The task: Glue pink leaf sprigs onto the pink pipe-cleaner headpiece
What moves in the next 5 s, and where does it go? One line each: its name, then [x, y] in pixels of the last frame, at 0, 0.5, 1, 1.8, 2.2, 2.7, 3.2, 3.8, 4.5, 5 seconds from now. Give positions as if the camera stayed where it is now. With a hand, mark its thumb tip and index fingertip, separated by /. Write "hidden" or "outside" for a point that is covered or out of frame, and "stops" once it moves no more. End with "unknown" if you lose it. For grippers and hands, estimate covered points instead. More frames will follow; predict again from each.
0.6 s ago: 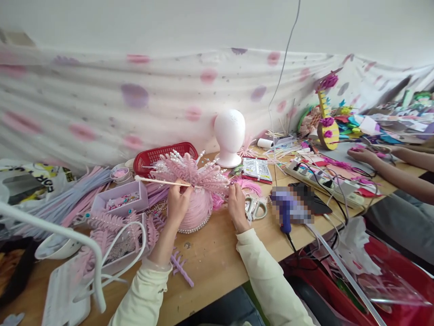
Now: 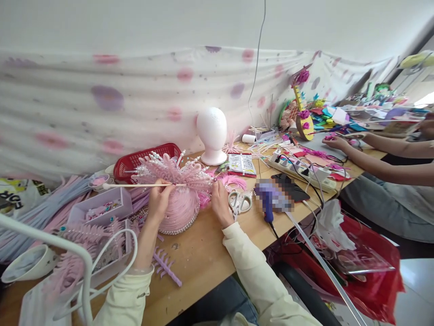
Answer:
wooden stick with white glue-covered tip: [141, 186] [145, 184] [147, 183] [147, 181] [150, 181] [149, 181] [146, 184] [143, 187] [148, 190] [147, 189]
right hand: [216, 182]/[213, 190] [217, 182]/[214, 190] [217, 182]/[215, 189] [215, 183]/[211, 188] [215, 183]/[210, 188] [215, 183]/[211, 189] [220, 182]/[215, 188] [222, 181]/[217, 187] [209, 185]/[210, 186] [206, 188]/[218, 178]

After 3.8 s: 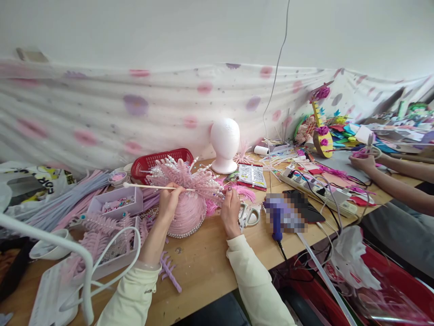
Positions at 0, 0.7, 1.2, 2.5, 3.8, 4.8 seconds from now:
wooden stick with white glue-covered tip: [155, 187] [160, 191] [159, 189] [162, 188] [161, 187] [163, 196]
left hand: [183, 188]/[180, 193] [184, 191]/[184, 195] [185, 190]/[185, 194] [186, 190]/[185, 195] [185, 190]/[183, 193] [186, 193]/[191, 195]
right hand: [230, 190]/[224, 195] [217, 193]/[218, 193] [214, 195]/[226, 187] [207, 195]/[210, 191] [203, 191]/[203, 190] [205, 190]/[205, 189]

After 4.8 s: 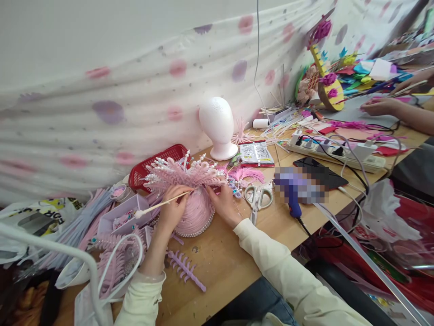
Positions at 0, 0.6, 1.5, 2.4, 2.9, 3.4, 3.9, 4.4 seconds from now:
wooden stick with white glue-covered tip: [163, 203] [167, 194] [224, 215] [217, 221] [220, 218] [223, 213] [229, 220] [227, 196]
left hand: [187, 193]/[193, 194] [187, 189]/[192, 188] [181, 199]/[178, 191] [190, 201]/[183, 190] [191, 201]/[184, 190] [192, 201]/[185, 191] [191, 202]/[185, 191] [189, 204]/[187, 193]
right hand: [206, 184]/[206, 183] [223, 187]/[228, 179] [220, 214]/[215, 206] [211, 212]/[202, 205] [214, 213]/[207, 207] [221, 210]/[215, 205] [230, 215]/[221, 213] [227, 200]/[228, 196]

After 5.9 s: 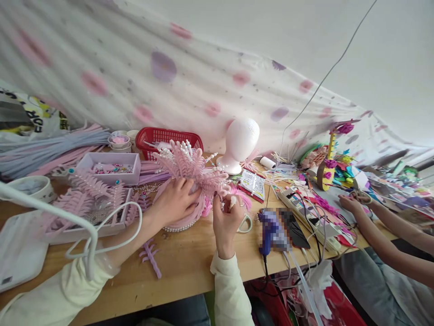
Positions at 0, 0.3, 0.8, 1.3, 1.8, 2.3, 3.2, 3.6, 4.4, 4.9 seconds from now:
wooden stick with white glue-covered tip: [228, 202] [220, 194] [223, 197] [226, 203] [234, 204] [249, 233] [218, 198] [218, 199] stops
left hand: [194, 202]/[199, 191] [193, 201]/[201, 191] [193, 200]/[197, 193] [192, 199]/[197, 191] [192, 199]/[198, 188] [190, 199]/[197, 189] [188, 197]/[196, 191] [188, 197]/[195, 191] [187, 194]/[192, 187] [192, 187]/[183, 177]
right hand: [220, 194]/[220, 204] [215, 188]/[214, 198] [217, 195]/[221, 198] [224, 199]/[223, 200] [232, 202]/[229, 202] [252, 220]/[238, 222] [217, 195]/[218, 191] [218, 197]/[220, 192] stops

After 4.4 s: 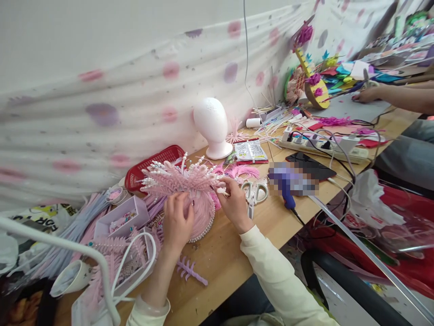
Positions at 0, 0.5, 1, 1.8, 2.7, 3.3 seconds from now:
left hand: [187, 203]/[188, 195] [191, 194]/[178, 191] [191, 192]/[180, 191] [191, 191]/[180, 191] [190, 195]/[179, 192] [191, 194]/[179, 192]

